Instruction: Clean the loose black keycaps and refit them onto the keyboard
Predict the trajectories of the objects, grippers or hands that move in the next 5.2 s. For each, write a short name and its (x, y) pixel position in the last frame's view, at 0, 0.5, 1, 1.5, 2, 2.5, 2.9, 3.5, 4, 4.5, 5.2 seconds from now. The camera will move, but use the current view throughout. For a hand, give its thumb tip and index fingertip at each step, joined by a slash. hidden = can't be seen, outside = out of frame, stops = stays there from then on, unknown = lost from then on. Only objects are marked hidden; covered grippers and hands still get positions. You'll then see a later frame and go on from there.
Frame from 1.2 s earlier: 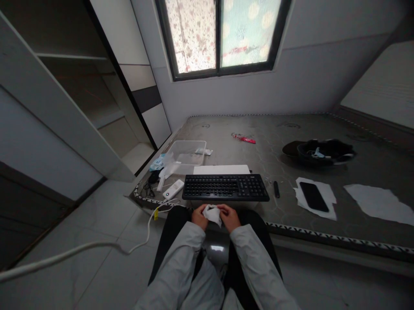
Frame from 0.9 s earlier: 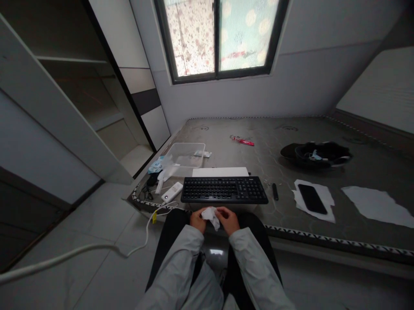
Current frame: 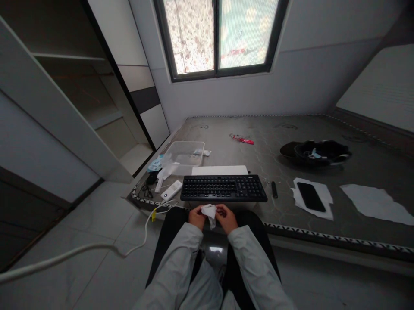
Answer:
white cleaning wipe: (209, 213) (210, 212) (211, 211) (211, 211) (211, 211) (212, 220) (211, 220) (212, 221) (212, 219) (211, 213) (211, 214)
left hand: (209, 213)/(210, 206) (211, 213)/(213, 207) (211, 213)/(211, 209) (212, 214)/(211, 209) (211, 213)/(211, 208) (213, 218)/(214, 215) (209, 215)/(212, 213) (210, 216)/(212, 216) (213, 217)/(213, 214) (210, 212)/(210, 210) (213, 214)/(213, 215)

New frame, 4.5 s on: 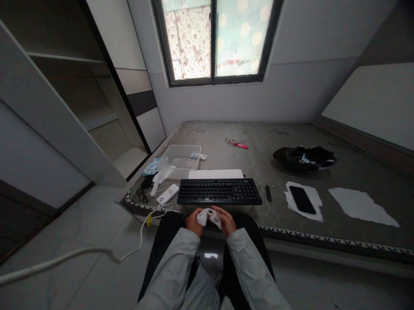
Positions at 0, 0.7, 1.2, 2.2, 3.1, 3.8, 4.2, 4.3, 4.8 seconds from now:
left hand: (207, 215)/(207, 213) (211, 218)/(210, 218) (215, 225)/(212, 223) (210, 217)/(208, 219) (209, 214)/(209, 214) (205, 211)/(204, 211) stops
right hand: (216, 212)/(212, 207) (213, 215)/(213, 216) (213, 216)/(218, 221) (217, 212)/(215, 210) (213, 216)/(212, 212) (220, 210)/(223, 208) (220, 209)/(219, 204) (219, 210)/(218, 203) (215, 214)/(215, 206)

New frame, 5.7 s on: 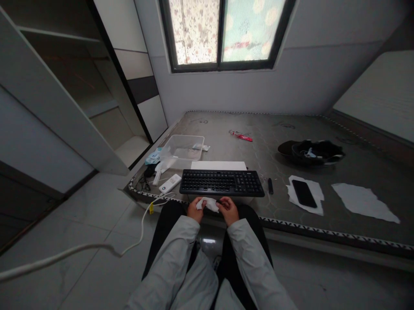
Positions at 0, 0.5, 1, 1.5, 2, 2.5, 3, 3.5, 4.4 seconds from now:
small black keycap: (219, 201) (224, 199) (234, 180) (231, 178) (231, 178) (232, 179) (231, 179) (232, 180) hidden
right hand: (217, 204)/(220, 201) (224, 200)/(226, 198) (234, 181)/(235, 180) (232, 179)/(234, 178) (232, 179)/(234, 178) (232, 179)/(234, 178) (231, 179)/(235, 179) (232, 181)/(236, 179) (256, 176)/(257, 179)

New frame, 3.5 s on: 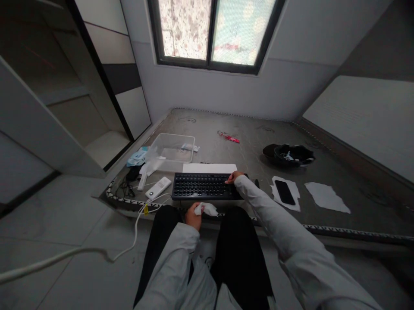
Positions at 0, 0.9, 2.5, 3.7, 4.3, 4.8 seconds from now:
white cleaning wipe: (206, 209) (204, 207) (209, 205) (208, 218) (206, 214) (203, 214)
small black keycap: hidden hidden (237, 154) hidden (217, 215) hidden
left hand: (204, 207)/(204, 206) (202, 203)/(200, 204) (206, 201)/(205, 206) (213, 217)/(211, 213) (210, 212)/(208, 211) unknown
right hand: (227, 184)/(230, 182) (248, 178)/(249, 181) (237, 154)/(238, 155) (213, 217)/(212, 216) (212, 216)/(210, 210) (211, 213)/(207, 210)

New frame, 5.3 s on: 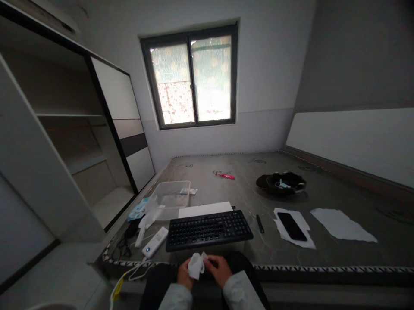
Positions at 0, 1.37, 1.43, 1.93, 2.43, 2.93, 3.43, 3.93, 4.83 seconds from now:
left hand: (203, 261)/(201, 257) (207, 266)/(206, 262) (207, 265)/(206, 260) (203, 270)/(202, 263) (202, 263)/(203, 260) (200, 265)/(199, 258) (199, 262)/(201, 258) stops

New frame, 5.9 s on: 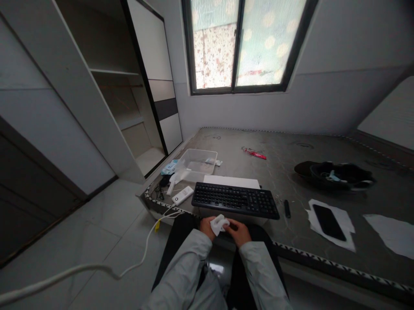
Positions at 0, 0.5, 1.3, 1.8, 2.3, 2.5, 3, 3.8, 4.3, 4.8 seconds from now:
right hand: (224, 226)/(223, 219) (224, 227)/(223, 221) (226, 225)/(224, 221) (229, 226)/(226, 222) (228, 223)/(227, 217) (226, 222)/(226, 222) (226, 223)/(226, 220) (231, 220)/(227, 216) (228, 221)/(226, 219) (226, 222)/(224, 219)

